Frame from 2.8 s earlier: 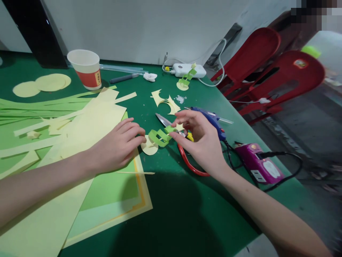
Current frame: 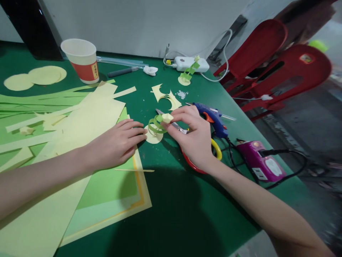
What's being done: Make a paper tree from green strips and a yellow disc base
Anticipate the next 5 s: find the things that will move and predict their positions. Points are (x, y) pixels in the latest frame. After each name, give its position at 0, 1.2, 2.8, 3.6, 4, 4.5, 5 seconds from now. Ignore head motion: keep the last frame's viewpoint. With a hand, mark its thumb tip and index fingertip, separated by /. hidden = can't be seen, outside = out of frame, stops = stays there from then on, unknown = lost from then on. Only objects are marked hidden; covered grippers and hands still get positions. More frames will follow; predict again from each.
green spiral paper tree with star and yellow base: (158, 126) (166, 121) (151, 161) (152, 156) (148, 150) (154, 157) (156, 157)
blue hot glue gun: (212, 118) (212, 118) (212, 118) (211, 114) (216, 117) (234, 128) (228, 126)
left hand: (139, 145)/(148, 140) (132, 135)/(147, 131) (146, 175)/(156, 181) (148, 157)/(141, 171) (144, 146)/(138, 169) (146, 151)/(149, 169) (146, 152)/(152, 166)
right hand: (165, 123)/(165, 128) (178, 113)/(181, 104) (142, 143)/(136, 131) (208, 123)/(215, 125) unknown

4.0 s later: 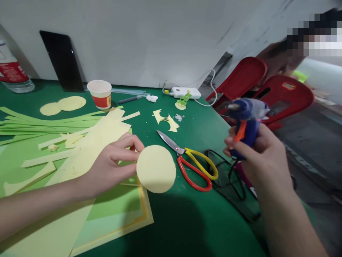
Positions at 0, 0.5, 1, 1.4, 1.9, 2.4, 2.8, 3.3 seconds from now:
green spiral paper tree with star and yellow base: (153, 166) (158, 171) (159, 171) (159, 172) (158, 171) (157, 167) (158, 163) (157, 160)
blue hot glue gun: (209, 140) (215, 151) (212, 149) (213, 147) (217, 146) (220, 143) (222, 143) (223, 142)
left hand: (150, 162)/(145, 180) (151, 166)/(154, 181) (151, 167)/(156, 179) (153, 167)/(155, 179) (155, 167)/(151, 180) (155, 168)/(150, 180) (149, 164)/(147, 180) (146, 163)/(143, 179)

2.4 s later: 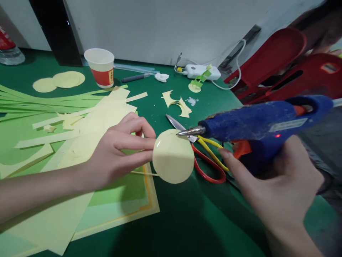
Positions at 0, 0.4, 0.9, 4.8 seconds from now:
green spiral paper tree with star and yellow base: (170, 153) (171, 149) (171, 145) (171, 154)
blue hot glue gun: (262, 125) (264, 125) (266, 124) (266, 147)
left hand: (169, 155)/(160, 169) (160, 149)/(156, 169) (155, 149)/(152, 167) (167, 158)/(158, 170)
right hand: (217, 149)/(251, 156) (218, 148)/(256, 160) (218, 147)/(255, 157) (216, 158)/(234, 147)

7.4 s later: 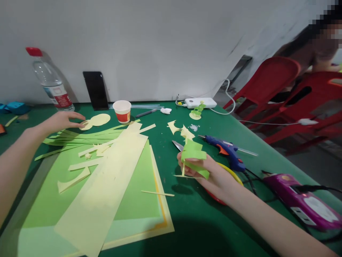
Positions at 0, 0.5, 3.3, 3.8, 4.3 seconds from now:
green spiral paper tree with star and yellow base: (193, 156) (201, 154) (223, 210) (221, 208) (219, 210)
yellow paper disc: (99, 120) (99, 120) (206, 172) (208, 173) (197, 171)
left hand: (87, 126)/(85, 121) (84, 132)/(85, 126) (209, 170)/(245, 162) (201, 172)/(239, 162) (196, 164)/(200, 185)
right hand: (185, 160)/(183, 159) (191, 156)/(192, 158) unknown

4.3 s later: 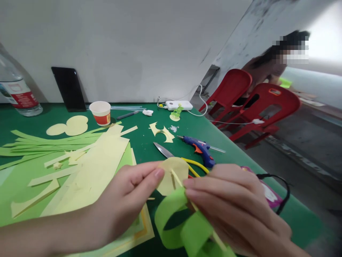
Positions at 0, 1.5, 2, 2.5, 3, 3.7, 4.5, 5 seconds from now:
green spiral paper tree with star and yellow base: (188, 218) (156, 178) (160, 158) (164, 150) (162, 155) (177, 187) (193, 180) (188, 171)
yellow paper disc: (172, 176) (165, 169) (160, 170) (163, 166) (161, 164) (159, 156) (162, 159) (158, 168)
left hand: (169, 171)/(173, 191) (165, 176)/(166, 181) (167, 163)/(163, 184) (165, 168)/(166, 189) (166, 178)/(170, 194) (164, 173)/(161, 184) (159, 167)/(148, 185) (156, 163)/(143, 180)
right hand: (185, 205)/(176, 197) (167, 152)/(168, 164) (166, 167)/(164, 168) (168, 163)/(169, 164) (166, 165)/(167, 165) (163, 170)/(169, 172) (166, 172)/(173, 183) (165, 168)/(170, 178)

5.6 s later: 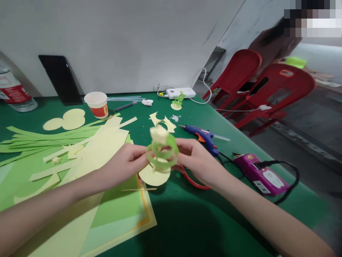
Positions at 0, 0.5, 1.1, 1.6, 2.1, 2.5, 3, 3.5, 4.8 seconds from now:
green spiral paper tree with star and yellow base: (162, 153) (168, 156) (157, 143) (171, 135) (172, 98) (166, 98) stops
yellow paper disc: (154, 173) (151, 169) (148, 160) (163, 152) (168, 105) (162, 105) stops
thin yellow stick: (139, 189) (139, 189) (139, 189) (139, 189) (139, 189) (139, 189) (139, 189) (139, 189) (126, 185)
left hand: (156, 156)/(143, 170) (154, 156)/(148, 170) (152, 147)/(148, 162) (145, 142)/(143, 163) (152, 155)/(147, 172) (153, 158)/(149, 176) (153, 158)/(149, 176) (153, 159)/(149, 176) (103, 155)/(98, 143)
right hand: (159, 157)/(157, 157) (174, 141)/(170, 144) (171, 143)/(169, 137) (182, 129)/(185, 133) (173, 85)/(174, 85) (167, 92)/(169, 92) unknown

